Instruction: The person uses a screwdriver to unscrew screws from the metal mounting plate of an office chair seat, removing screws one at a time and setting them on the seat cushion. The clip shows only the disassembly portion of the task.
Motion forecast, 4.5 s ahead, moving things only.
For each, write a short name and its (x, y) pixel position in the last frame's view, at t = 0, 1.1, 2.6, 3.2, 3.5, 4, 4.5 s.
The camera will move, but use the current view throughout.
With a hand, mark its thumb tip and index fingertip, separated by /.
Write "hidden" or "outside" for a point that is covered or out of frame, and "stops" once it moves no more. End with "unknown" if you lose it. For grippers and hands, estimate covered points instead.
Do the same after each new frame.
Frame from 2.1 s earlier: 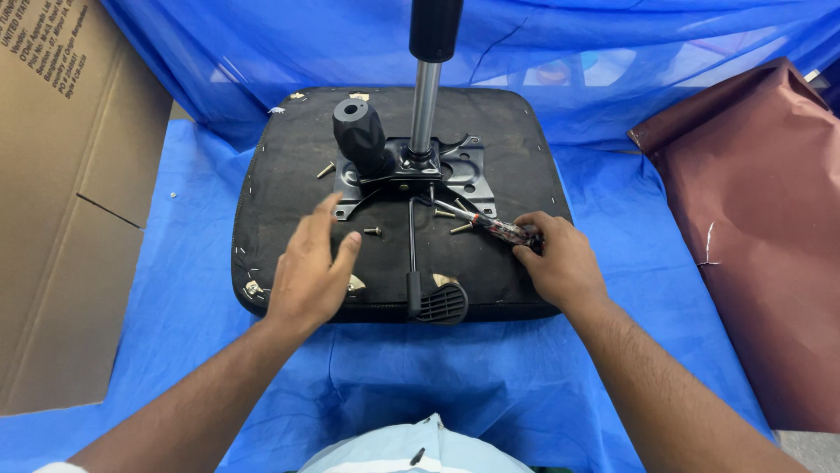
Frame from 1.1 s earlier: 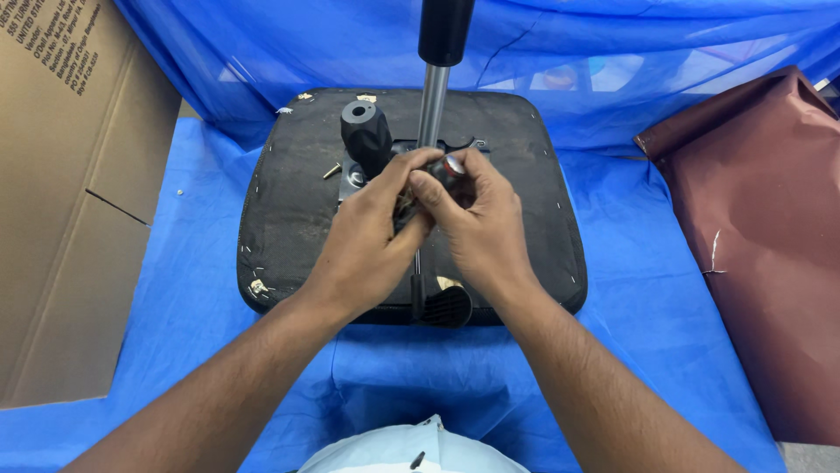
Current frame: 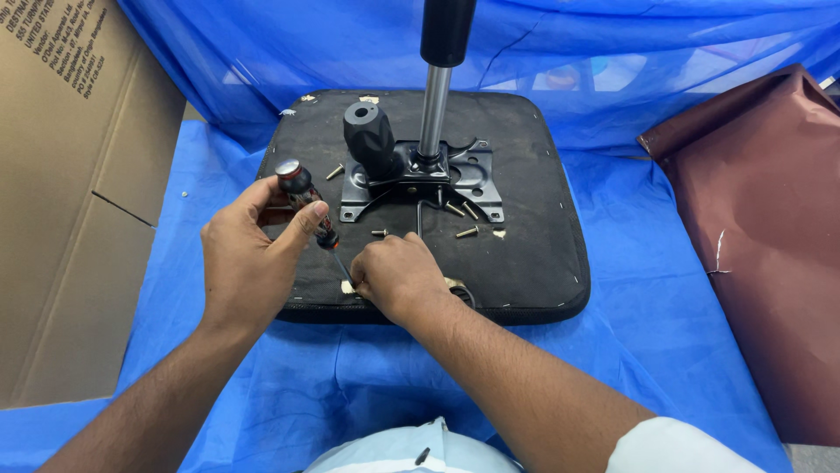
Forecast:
screwdriver with red and black patterned handle: (316, 221) (313, 233) (305, 231) (312, 228) (322, 231) (329, 231) (332, 228)
left hand: (324, 207)/(311, 187) (314, 196)/(280, 202) (284, 182)/(298, 180) (294, 189)/(310, 176) (327, 190)/(304, 189) (338, 195)/(320, 186) (334, 202)/(319, 190)
right hand: (359, 288)/(362, 288) (361, 290)/(367, 287) (365, 305)/(365, 284) stops

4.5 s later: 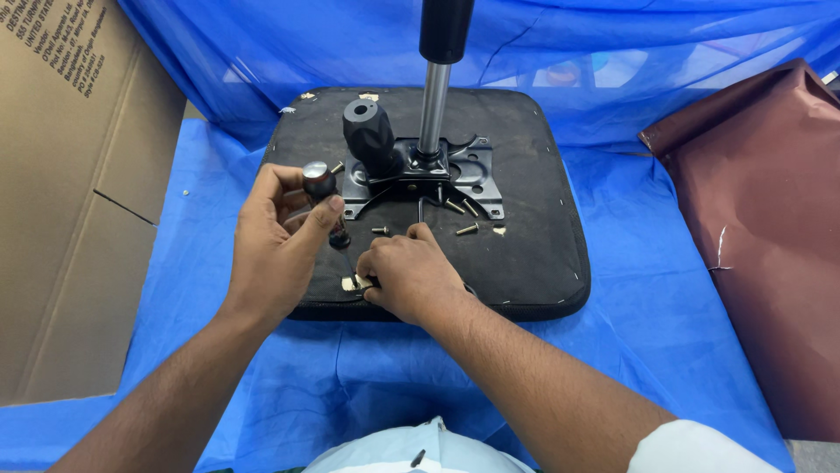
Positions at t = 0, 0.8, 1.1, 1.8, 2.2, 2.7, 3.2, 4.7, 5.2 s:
screwdriver with red and black patterned handle: (333, 225) (319, 230) (334, 225) (315, 230) (330, 224) (327, 226) (327, 225) (304, 227) (299, 231)
left hand: (335, 199)/(320, 186) (331, 197)/(320, 186) (339, 201)/(340, 187) (324, 193)/(307, 186) (331, 194)/(320, 179) (329, 196)/(320, 186) (327, 192)/(323, 177) (299, 189)/(294, 178) (289, 185)/(275, 184)

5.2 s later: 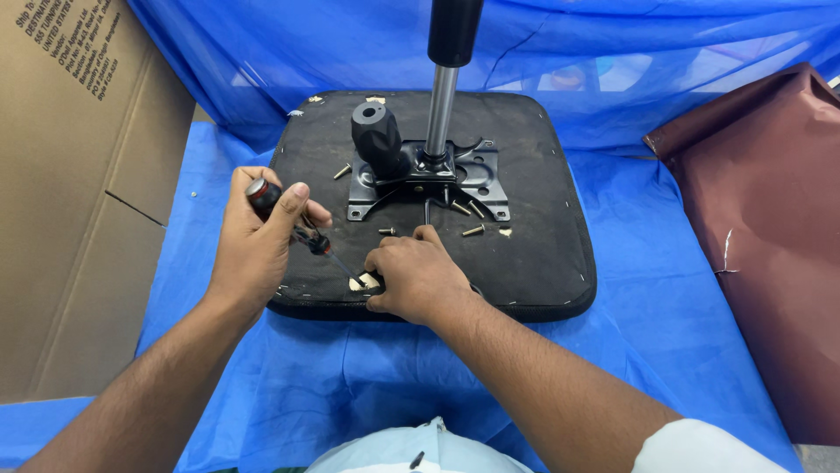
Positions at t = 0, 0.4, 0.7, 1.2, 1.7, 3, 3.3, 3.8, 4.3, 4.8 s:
screwdriver with red and black patterned handle: (307, 233) (313, 222) (308, 230) (316, 234) (324, 224) (319, 232) (330, 222) (322, 224) (320, 231) (321, 233)
left hand: (298, 186)/(284, 185) (288, 176)/(291, 180) (277, 193)/(290, 178) (318, 192)/(295, 188) (314, 177)/(305, 174) (325, 177)/(317, 182) (307, 176)/(340, 175) (298, 173)/(328, 171) (306, 186)/(321, 177) (316, 186)/(319, 188)
right hand: (370, 309)/(374, 279) (371, 309)/(374, 278) (371, 309)/(374, 279) (370, 309)/(374, 279) (365, 295)/(372, 282) stops

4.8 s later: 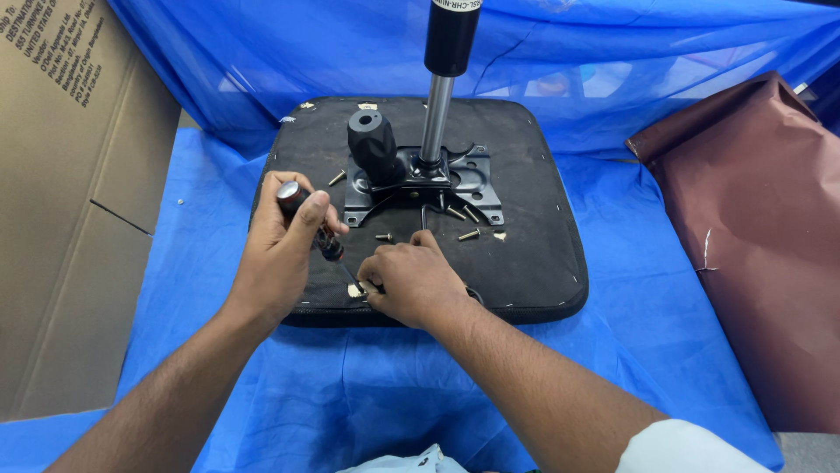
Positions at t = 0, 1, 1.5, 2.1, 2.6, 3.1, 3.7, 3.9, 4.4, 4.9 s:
left hand: (318, 192)/(320, 193) (315, 183)/(313, 187) (323, 189)/(305, 187) (322, 192)/(308, 196) (316, 188)/(316, 192) (327, 184)/(337, 187) (330, 186)/(330, 191) (322, 185)/(319, 189) (333, 194)/(329, 199) (334, 191)/(323, 193)
right hand: (371, 296)/(370, 288) (370, 299)/(367, 272) (370, 299)/(369, 276) (370, 297)/(368, 277) (372, 298)/(370, 287) (369, 295)/(368, 284) (372, 298)/(367, 287) (371, 298)/(364, 286) (369, 298)/(366, 288) (368, 322)/(368, 274)

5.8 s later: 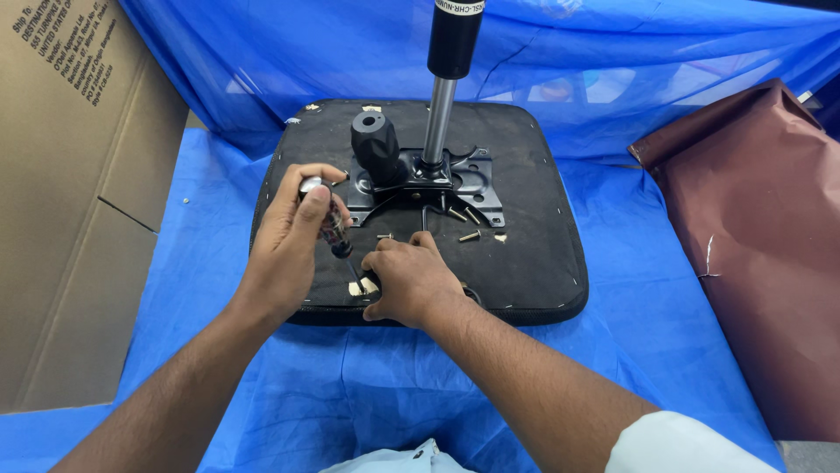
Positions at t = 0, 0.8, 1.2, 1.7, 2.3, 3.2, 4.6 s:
left hand: (321, 187)/(338, 183) (321, 193)/(311, 188) (335, 198)/(319, 200) (316, 190)/(337, 188) (304, 199)/(321, 177) (318, 182)/(316, 191) (321, 191)/(306, 202)
right hand: (369, 321)/(369, 273) (366, 319)/(370, 272) (368, 320)/(370, 272) (367, 320)/(367, 270) (367, 320)/(366, 273) (368, 319)/(366, 275) (368, 292)/(367, 278)

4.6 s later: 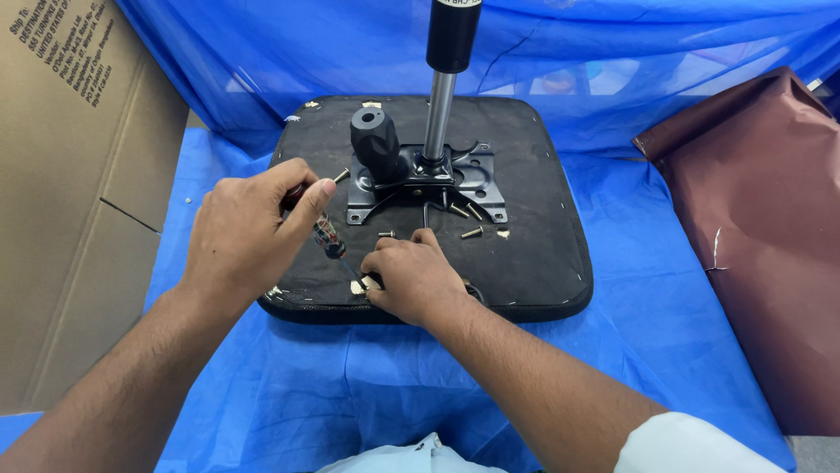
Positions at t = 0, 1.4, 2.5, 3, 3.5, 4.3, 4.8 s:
left hand: (320, 190)/(305, 201) (332, 189)/(328, 187) (316, 184)/(315, 181) (326, 190)/(319, 200) (335, 180)/(320, 204) (319, 186)/(308, 199) (312, 181)/(308, 192)
right hand: (370, 291)/(368, 277) (370, 290)/(369, 279) (372, 290)/(366, 285) (371, 294)/(366, 283) (371, 295)/(375, 293) (366, 318)/(373, 268) (365, 315)/(371, 262)

